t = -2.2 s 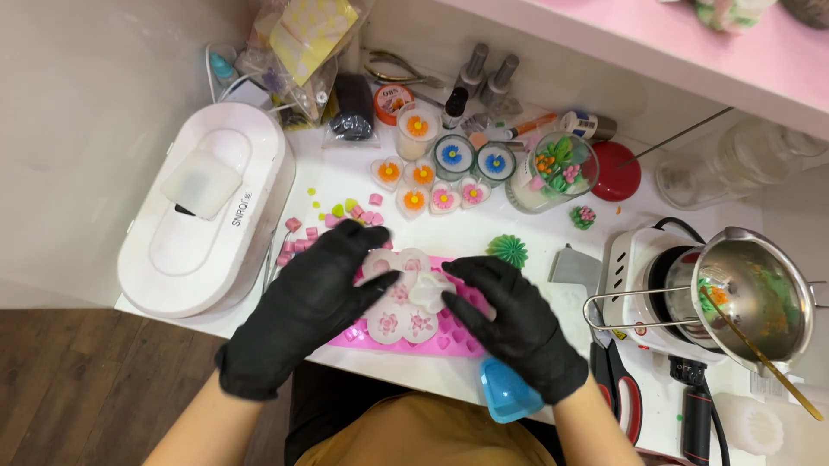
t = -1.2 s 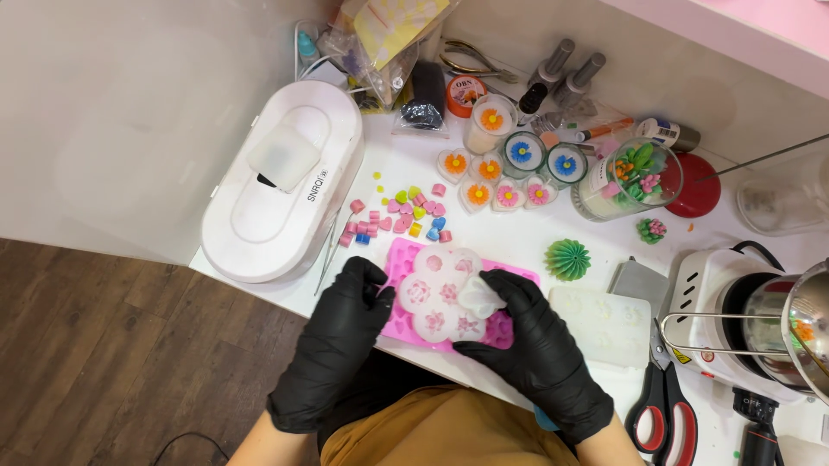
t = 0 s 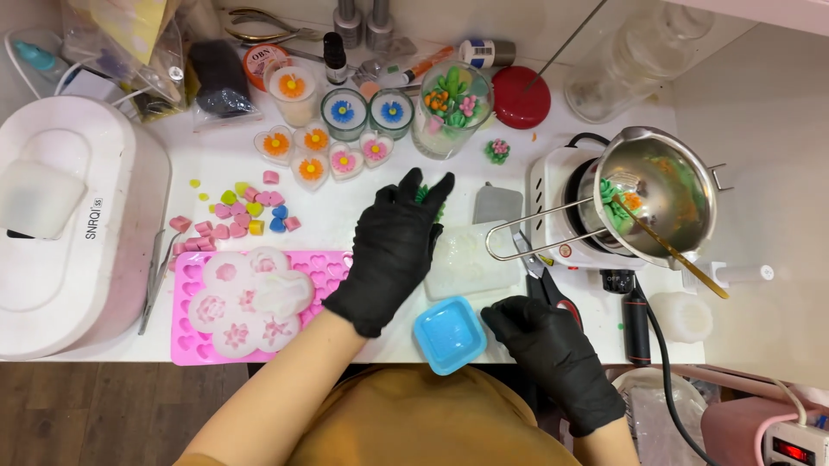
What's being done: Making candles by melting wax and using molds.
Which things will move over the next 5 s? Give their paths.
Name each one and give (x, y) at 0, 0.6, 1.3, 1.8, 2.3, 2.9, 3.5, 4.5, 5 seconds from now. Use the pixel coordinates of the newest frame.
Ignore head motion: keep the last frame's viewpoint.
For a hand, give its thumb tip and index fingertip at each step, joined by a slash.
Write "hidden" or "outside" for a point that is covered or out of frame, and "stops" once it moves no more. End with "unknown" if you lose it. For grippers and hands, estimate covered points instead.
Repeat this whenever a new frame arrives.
green ribbed cactus candle: (427, 201) (433, 195) (333, 188) (241, 135) (226, 134) stops
translucent rectangular mold: (474, 260) (474, 260) (474, 260) (474, 260) (474, 260) (474, 260) (475, 239) (406, 263) (468, 280)
blue square mold: (449, 335) (449, 335) (449, 335) (449, 335) (449, 335) (439, 319) (452, 327) (412, 188) (412, 188)
left hand: (427, 232)/(444, 181) (442, 212)/(431, 163) (308, 175)/(335, 167) (239, 141)/(227, 104) (326, 214)/(315, 170) (452, 254)/(422, 223) (470, 254)/(467, 217) (396, 272)/(374, 212) (460, 283)/(443, 226)
right hand: (501, 326)/(496, 308) (502, 309)/(504, 309) (514, 325)/(513, 314) unknown

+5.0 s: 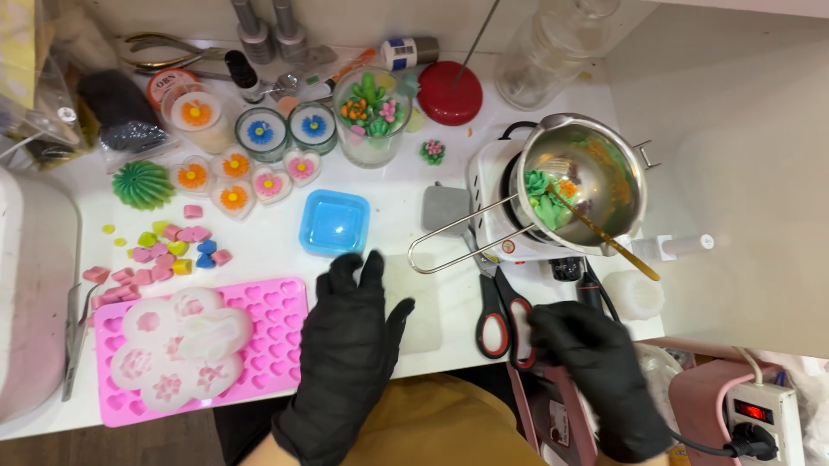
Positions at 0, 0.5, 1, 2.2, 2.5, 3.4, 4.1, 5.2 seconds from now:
blue square mold: (334, 223) (334, 223) (334, 223) (322, 232) (317, 229) (286, 218) stops
small gray square mold: (446, 208) (438, 209) (391, 195) (383, 194) stops
red and black scissors: (496, 295) (487, 295) (493, 303) (625, 220) (608, 170) (586, 154) stops
left hand: (405, 305)/(380, 249) (435, 238)/(446, 175) (409, 218)/(395, 147) (336, 227)/(324, 187) (322, 244)/(315, 217) (446, 273)/(458, 226) (673, 425)/(685, 403) (757, 440)/outside
right hand: (544, 325)/(537, 313) (502, 353)/(511, 317) (504, 354)/(524, 310) (609, 251)/(647, 228) (636, 206)/(627, 198) outside (736, 369)/(770, 336) (718, 434)/(754, 418)

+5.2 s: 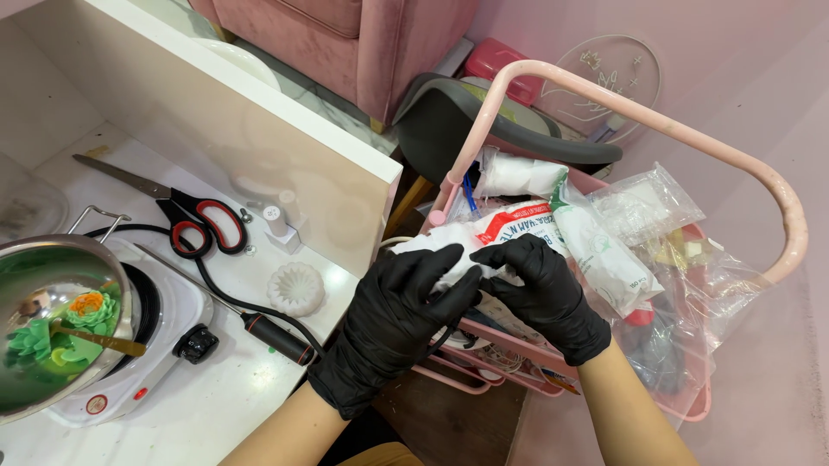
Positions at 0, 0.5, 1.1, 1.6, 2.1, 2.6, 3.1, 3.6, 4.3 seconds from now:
printed bag of cotton wool: (508, 233) (504, 233) (511, 234) (472, 256) stops
small white cotton wad: hidden (458, 269) (459, 277) (404, 365) (313, 437) (342, 385) (341, 392) stops
left hand: (457, 304)/(480, 266) (441, 308)/(448, 281) (431, 312)/(444, 291) (378, 398)/(376, 367) outside (314, 397)/(309, 366) (306, 391)/(297, 378) (323, 389)/(308, 380) outside
right hand: (484, 286)/(483, 257) (481, 280)/(478, 250) (481, 284)/(467, 264) (457, 340)/(445, 279) (330, 459)/(311, 444) (345, 398)/(334, 379) (354, 398)/(343, 371) (353, 398)/(342, 376) (358, 392)/(353, 367)

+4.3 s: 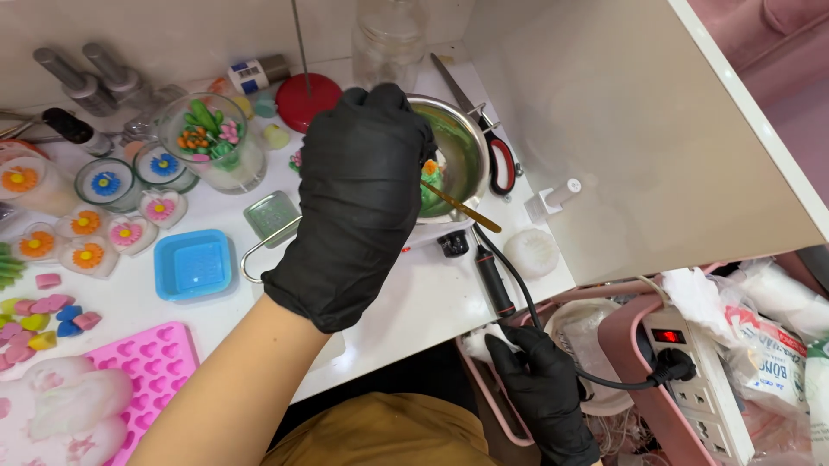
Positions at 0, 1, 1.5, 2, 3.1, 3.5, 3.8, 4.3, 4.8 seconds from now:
translucent rectangular mold: (326, 347) (318, 319) (311, 310) (284, 325) (232, 353) (204, 360) (218, 356) stops
small white cotton wad: (482, 342) hidden hidden hidden hidden (395, 312) (400, 329) (432, 317) (457, 314)
left hand: (421, 150)/(417, 139) (368, 338)/(300, 262) (349, 344)/(312, 282) (332, 353)/(299, 302) (298, 378)/(261, 328) (337, 348)/(309, 305) (372, 328)/(361, 296) (361, 290)/(374, 244) (426, 151)/(423, 117)
right hand: (494, 349)/(501, 328) (426, 344)/(402, 305) (385, 339)/(364, 294) (417, 325)/(378, 289) (361, 281)/(337, 264) (421, 305)/(408, 289) (432, 308)/(419, 296) (457, 307)/(442, 290) (483, 311)/(457, 295)

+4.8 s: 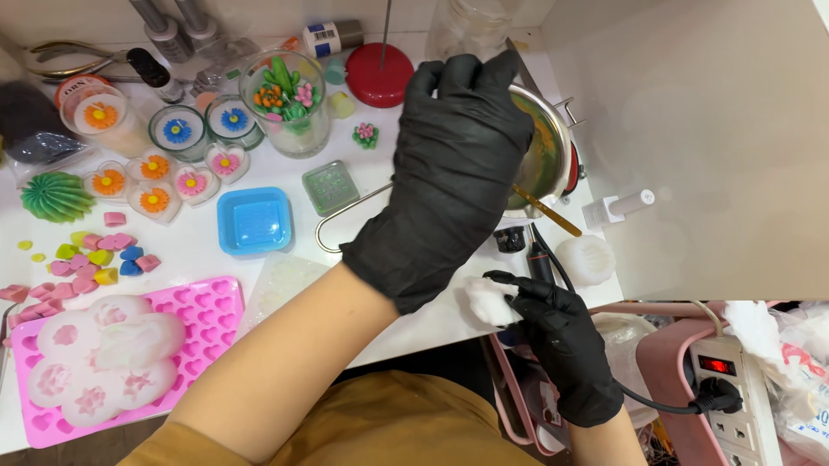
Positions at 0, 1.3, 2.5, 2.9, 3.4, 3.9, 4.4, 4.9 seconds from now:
translucent rectangular mold: (282, 287) (264, 281) (192, 290) (185, 287) (189, 288) (181, 289) (195, 287) (244, 280)
small white cotton wad: (491, 302) (449, 275) hidden hidden hidden (378, 247) (377, 251) (375, 256)
left hand: (504, 128)/(508, 91) (313, 308)/(251, 255) (264, 307)/(177, 260) (261, 307)/(174, 261) (262, 307)/(170, 263) (257, 309)/(171, 266) (264, 307)/(180, 264) (299, 304)/(229, 255)
right hand: (518, 303)/(493, 283) (501, 289)/(451, 258) (398, 248)/(368, 217) (342, 301)/(310, 280) (367, 243)/(343, 227) (399, 270)/(374, 266) (388, 339)/(368, 334) (416, 256)/(388, 254)

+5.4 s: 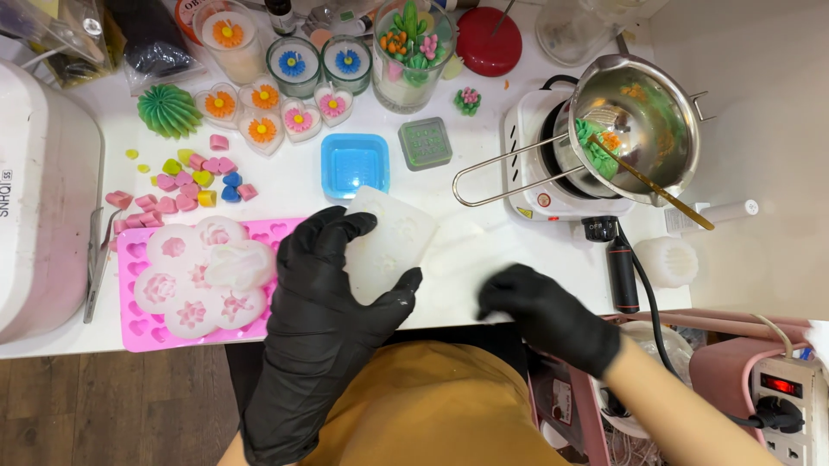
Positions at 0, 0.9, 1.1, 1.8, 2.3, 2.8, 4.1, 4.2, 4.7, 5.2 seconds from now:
translucent rectangular mold: (385, 245) (421, 261) (423, 262) (412, 268) (421, 264) (449, 241) hidden hidden (487, 276) (487, 276)
small white cotton wad: (492, 315) hidden hidden hidden hidden (596, 252) (568, 258) stops
gold stirring spoon: (653, 185) (653, 185) (653, 185) (653, 185) (653, 185) (653, 185) (672, 193) (683, 162) (677, 166) (668, 149)
left hand: (410, 284)/(362, 218) (449, 285)/(399, 232) (450, 287)/(401, 233) (444, 318)/(399, 226) (415, 325)/(411, 230) (465, 292)/(430, 214) (511, 238)/(529, 165) (511, 239)/(525, 167) (521, 239)/(522, 175) (521, 241)/(523, 175)
right hand: (498, 315)/(484, 308) (473, 147)/(467, 139) (471, 198)/(462, 177) (591, 354)/(573, 351) (528, 296)/(505, 264) (592, 298)/(582, 281) (755, 182)/(736, 180) (754, 164)/(737, 161) (738, 162)/(725, 157) (742, 147)/(722, 143)

